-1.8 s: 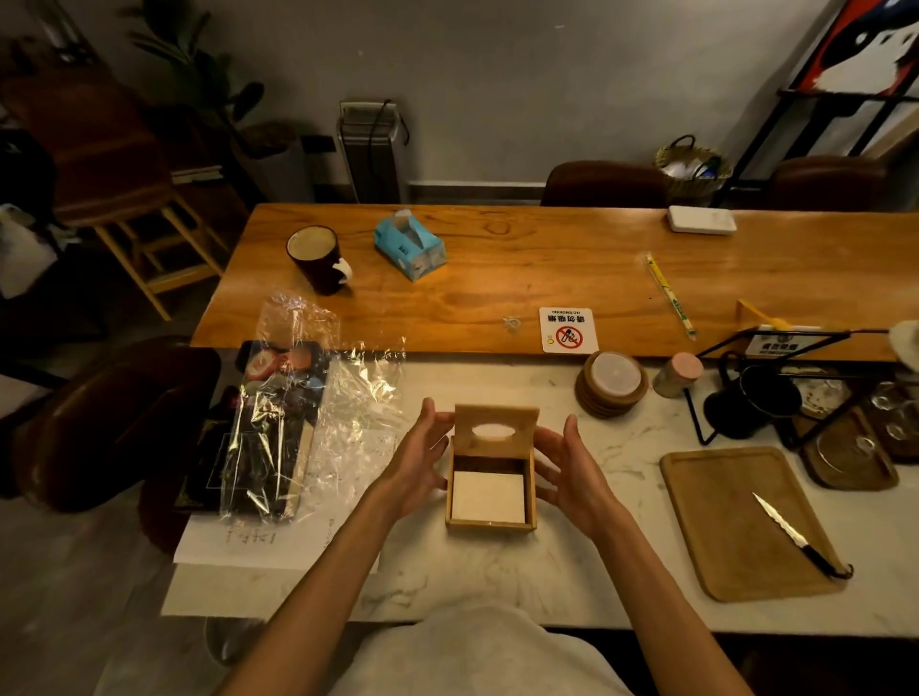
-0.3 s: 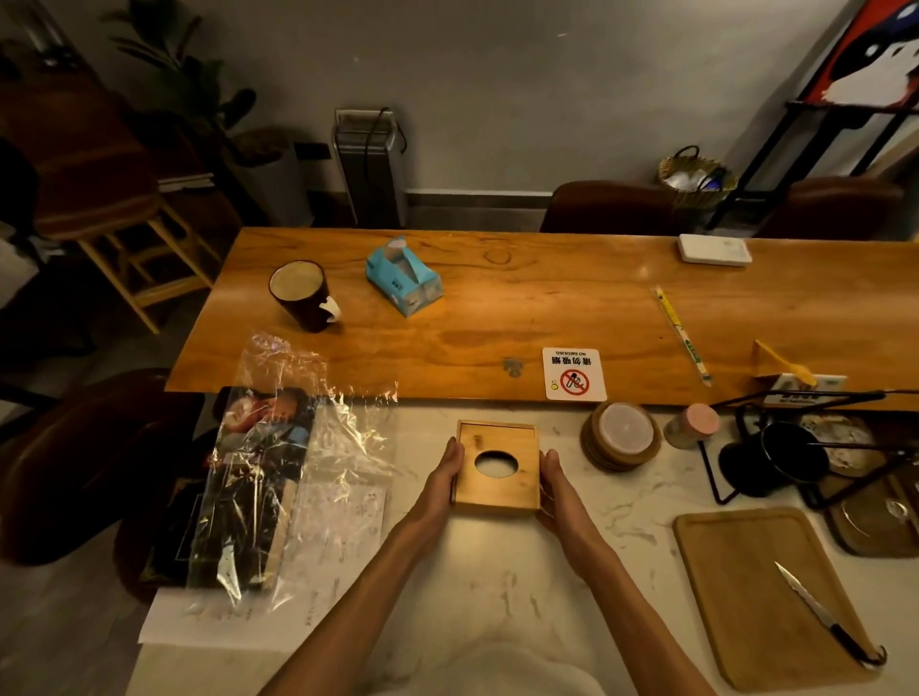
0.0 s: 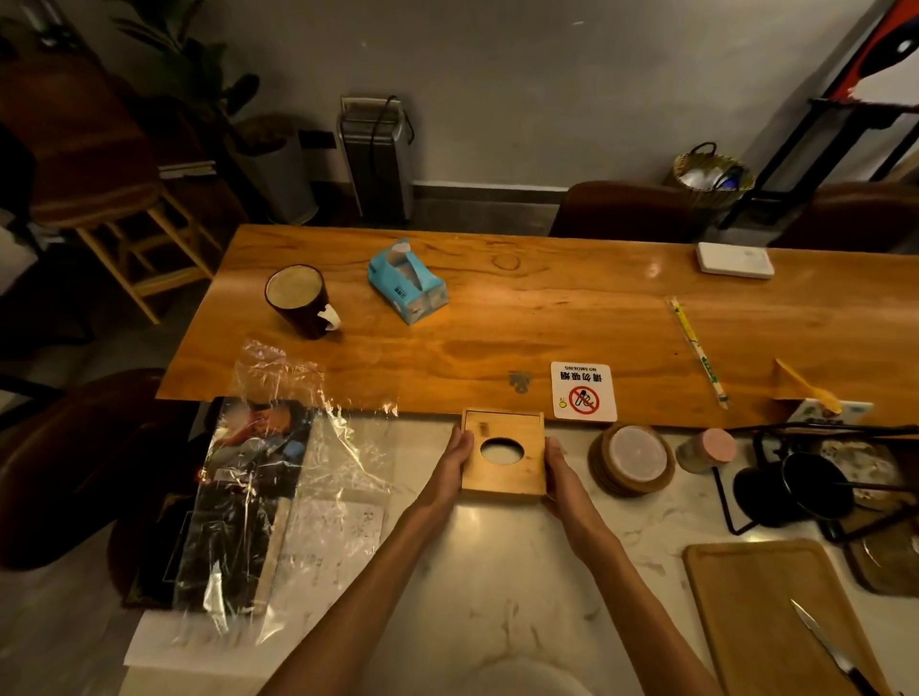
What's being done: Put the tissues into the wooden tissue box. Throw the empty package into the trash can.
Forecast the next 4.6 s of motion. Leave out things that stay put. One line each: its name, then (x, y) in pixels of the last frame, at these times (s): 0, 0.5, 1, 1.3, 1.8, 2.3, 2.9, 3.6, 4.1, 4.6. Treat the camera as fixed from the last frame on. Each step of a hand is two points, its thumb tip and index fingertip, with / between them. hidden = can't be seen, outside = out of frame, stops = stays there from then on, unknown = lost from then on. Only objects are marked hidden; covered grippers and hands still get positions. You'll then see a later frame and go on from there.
clear plastic package: (299, 499) (299, 499) (299, 499) (298, 489) (260, 440) (124, 240) (118, 256) (131, 251) (135, 259) (75, 286)
left hand: (473, 429)/(463, 423) (488, 525)/(474, 477) (360, 477)/(357, 437) (214, 480)/(188, 471) (115, 373)/(143, 373) outside outside outside outside (5, 208)/(30, 128)
right hand: (551, 439)/(528, 438) (527, 519)/(545, 469) (473, 509)/(470, 489) (393, 498)/(404, 514) (374, 398)/(375, 388) (326, 121)/(320, 88) (253, 112)/(271, 70) (299, 143)/(302, 121) (308, 154)/(314, 126) outside

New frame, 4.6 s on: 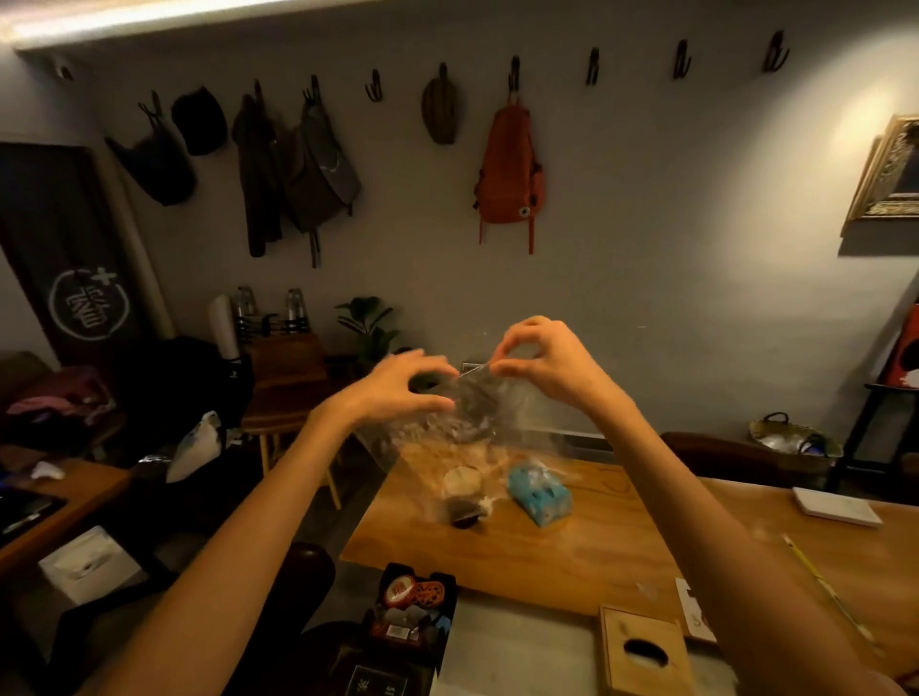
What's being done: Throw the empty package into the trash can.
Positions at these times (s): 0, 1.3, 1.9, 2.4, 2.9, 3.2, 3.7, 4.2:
clear plastic package: (459, 438) (452, 428) (443, 428) (437, 426) (429, 456) (386, 460) outside outside
left hand: (453, 403)/(458, 377) (399, 382)/(371, 354) (472, 332)/(465, 332) (474, 316)/(468, 316) (457, 359)/(466, 346) (307, 473)/(250, 396) outside outside
right hand: (487, 371)/(491, 362) (519, 411)/(512, 396) (510, 435)/(503, 412) (517, 468)/(498, 453) (462, 435)/(449, 412) (420, 451)/(419, 417) (202, 659)/(178, 621) outside

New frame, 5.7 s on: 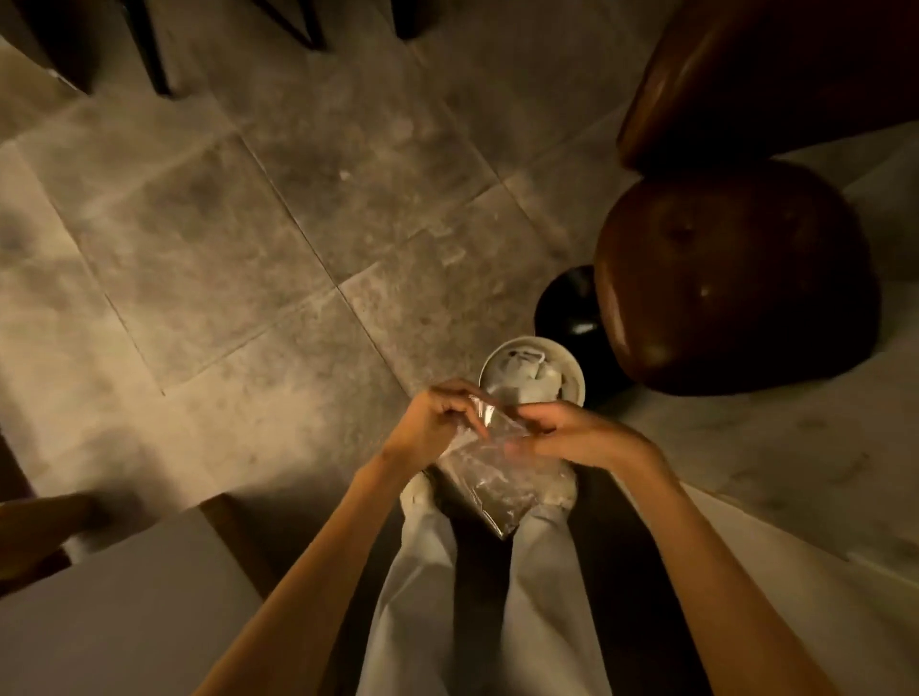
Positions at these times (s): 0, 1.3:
clear plastic package: (491, 466) (527, 393)
left hand: (461, 427)/(491, 431) (492, 398)/(477, 353)
right hand: (496, 447)/(494, 426) (495, 397)/(512, 381)

